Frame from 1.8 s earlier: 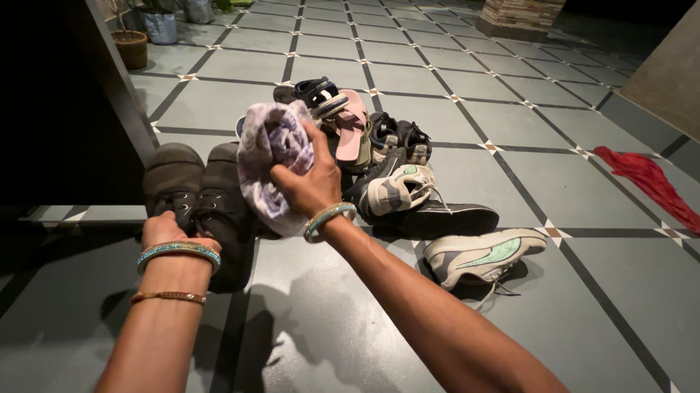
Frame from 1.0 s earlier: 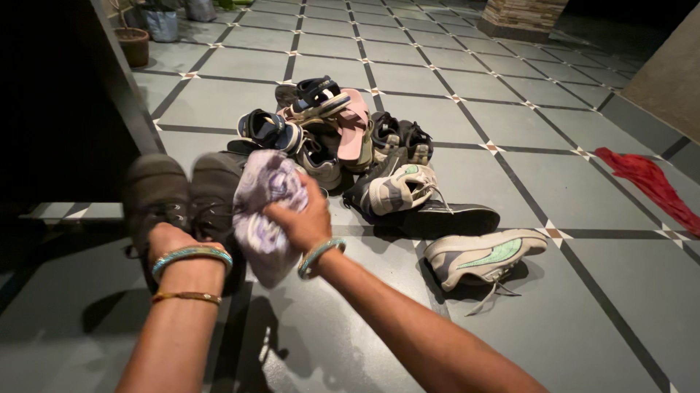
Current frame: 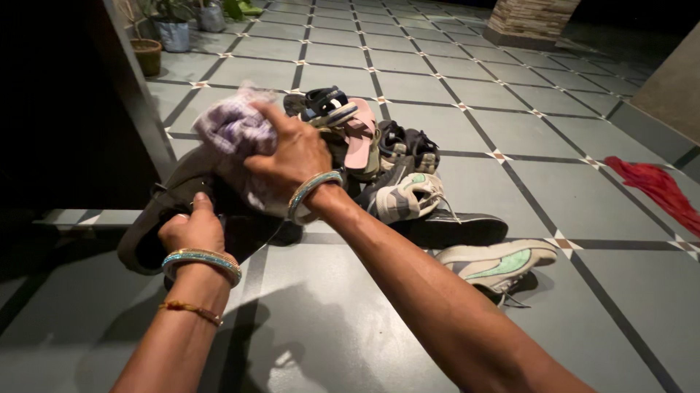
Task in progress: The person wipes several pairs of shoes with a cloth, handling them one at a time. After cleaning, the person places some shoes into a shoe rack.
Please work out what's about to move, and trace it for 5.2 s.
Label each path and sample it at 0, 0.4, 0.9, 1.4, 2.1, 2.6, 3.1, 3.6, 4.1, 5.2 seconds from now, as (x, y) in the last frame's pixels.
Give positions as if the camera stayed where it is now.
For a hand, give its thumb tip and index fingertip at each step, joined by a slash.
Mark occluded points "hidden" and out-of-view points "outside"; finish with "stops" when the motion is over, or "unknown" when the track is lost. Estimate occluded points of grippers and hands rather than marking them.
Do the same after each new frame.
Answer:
purple and white patterned cloth: (241, 140) (208, 141) (134, 143) (114, 183) (181, 225) (146, 225) (62, 188) (16, 186) outside outside
pair of black canvas lace-up shoes: (188, 210) (145, 198) (24, 114) outside (52, 210) (2, 213) outside outside outside hidden
left hand: (201, 193)/(209, 222) (168, 178)/(181, 206) (29, 112)/(6, 151) outside (4, 213)/(27, 228) outside outside outside unknown
right hand: (254, 163)/(256, 105) (227, 172)/(221, 106) (163, 171)/(142, 94) (143, 204)/(108, 136) (192, 235)/(183, 185) (159, 234)/(152, 180) (63, 190)/(71, 129) (21, 185)/(22, 120) outside outside

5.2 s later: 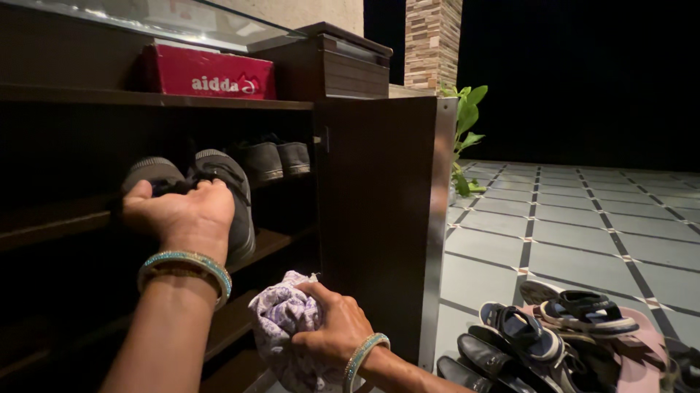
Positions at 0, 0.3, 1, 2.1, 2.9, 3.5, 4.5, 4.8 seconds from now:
purple and white patterned cloth: (287, 322) (255, 301) (201, 228) (225, 237) (247, 256) (248, 270) (258, 251) (260, 246)
pair of black canvas lace-up shoes: (195, 191) (186, 185) (194, 177) (169, 176) (182, 170) (188, 171) stops
left hand: (141, 181)/(182, 184) (138, 158)/(170, 164) (142, 111)/(156, 118) (211, 216)/(208, 185) (220, 204)/(232, 174) (210, 216)/(230, 180) (208, 224)/(226, 177) (232, 239)/(234, 192)
right hand: (299, 341)/(298, 288) (267, 326)/(269, 268) (170, 289)/(172, 222) (210, 302)/(208, 224) (241, 304)/(239, 234) (254, 308)/(254, 236) (269, 271)/(275, 214) (271, 270)/(276, 212)

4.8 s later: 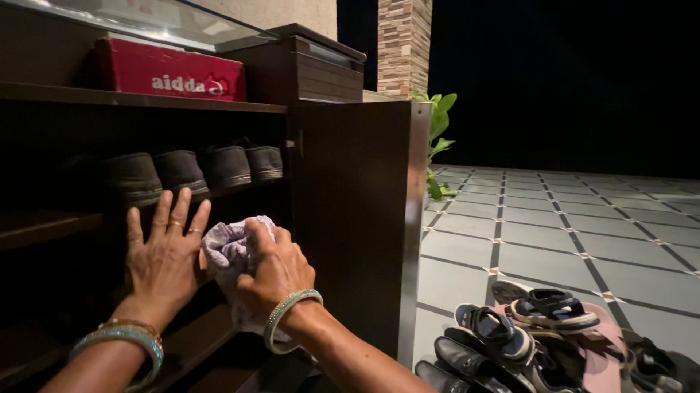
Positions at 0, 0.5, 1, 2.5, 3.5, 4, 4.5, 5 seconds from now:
purple and white patterned cloth: (233, 257) (308, 279) (389, 322) (535, 358) (527, 392) outside outside outside
black leather loafer: (441, 379) (441, 379) (441, 379) (441, 379) (521, 377) outside outside outside
left hand: (204, 250)/(205, 201) (266, 283)/(265, 245) (352, 315)/(345, 319) (501, 356)/(503, 362) outside outside outside outside
right hand: (245, 282)/(250, 221) (317, 272)/(319, 222) (382, 317)/(386, 269) (528, 361)/(534, 318) outside/(520, 354) outside/(533, 372) outside outside

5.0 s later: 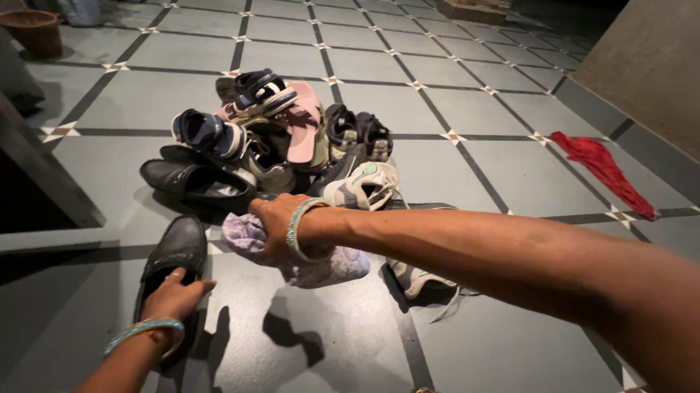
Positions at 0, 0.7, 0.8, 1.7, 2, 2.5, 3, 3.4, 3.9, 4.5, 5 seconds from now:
purple and white patterned cloth: (273, 249) (242, 242) (237, 245) (219, 256) (199, 205) (108, 211) (164, 143) (125, 188) (146, 149) (142, 133) (137, 185)
black leather loafer: (175, 273) (187, 303) (186, 308) (178, 300) (149, 275) (125, 261) (147, 246) (137, 251) (133, 225) (136, 218) (114, 221)
left hand: (210, 285)/(178, 271) (215, 327)/(191, 300) (217, 320)/(192, 305) (129, 282)/(162, 285) (99, 277)/(117, 260) (54, 225)/(111, 198) (62, 215)/(162, 208) (50, 209)/(159, 184) (11, 230)/(121, 214) (8, 221)/(125, 207) (2, 217)/(110, 204)
right hand: (262, 260)/(263, 220) (208, 262)/(225, 215) (195, 269)/(211, 218) (215, 274)/(189, 219) (189, 221)/(178, 161) (150, 243)/(85, 175) (169, 172)/(153, 109) (120, 217)/(111, 159) (140, 181)/(132, 111) (154, 162)/(126, 93) (151, 229)/(129, 154)

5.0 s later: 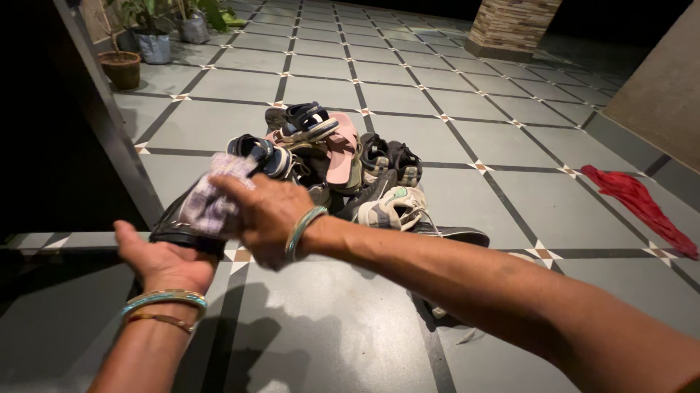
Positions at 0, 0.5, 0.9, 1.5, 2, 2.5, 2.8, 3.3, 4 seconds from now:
purple and white patterned cloth: (221, 202) (220, 209) (229, 187) (194, 202) (163, 161) (205, 221) (182, 178) (212, 228) (186, 218)
black leather loafer: (188, 231) (161, 267) (191, 256) (175, 255) (174, 259) (155, 254) (162, 253) (164, 261) (183, 269)
left hand: (115, 222)/(186, 217) (173, 207)/(212, 195) (229, 252)/(215, 259) (211, 275)/(209, 269) (208, 289)/(204, 280) (185, 284)/(182, 279) (197, 279)/(189, 276) (199, 269)/(190, 265) (201, 262)/(194, 258)
right hand: (228, 238)/(218, 177) (224, 229)/(208, 176) (232, 198)/(219, 146) (204, 220)/(177, 165) (169, 182)/(149, 112) (217, 235)/(189, 183) (189, 191)/(166, 131) (218, 241)/(184, 190) (189, 239)/(170, 181)

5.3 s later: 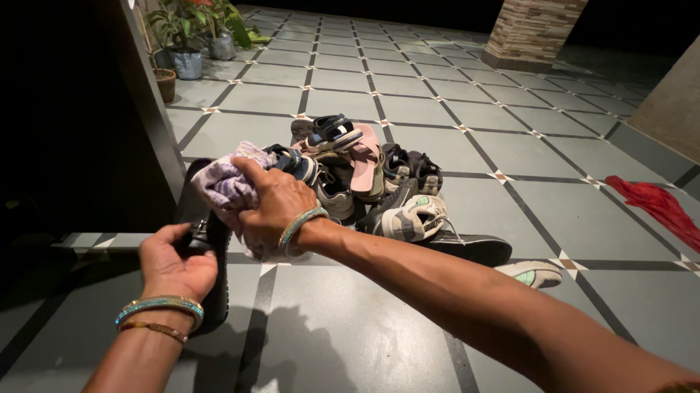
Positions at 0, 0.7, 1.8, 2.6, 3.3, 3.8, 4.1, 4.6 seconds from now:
purple and white patterned cloth: (235, 191) (226, 174) (245, 257) (239, 243) (227, 226) (200, 244) (229, 180) (215, 214)
black leather loafer: (205, 242) (207, 233) (109, 236) (133, 260) (183, 248) (185, 285) (195, 258) (183, 288)
left hand: (186, 221)/(185, 219) (167, 219)/(197, 211) (62, 245)/(91, 221) (95, 239)/(114, 230) (178, 245)/(188, 257) (150, 248)/(170, 242) (168, 240)/(184, 250) (174, 253)/(196, 277)
right hand: (236, 216)/(236, 159) (239, 188)/(226, 131) (243, 265)/(253, 207) (245, 261)/(255, 197) (246, 243)/(236, 188) (210, 277)/(194, 214) (230, 210)/(233, 150) (221, 244)/(216, 190)

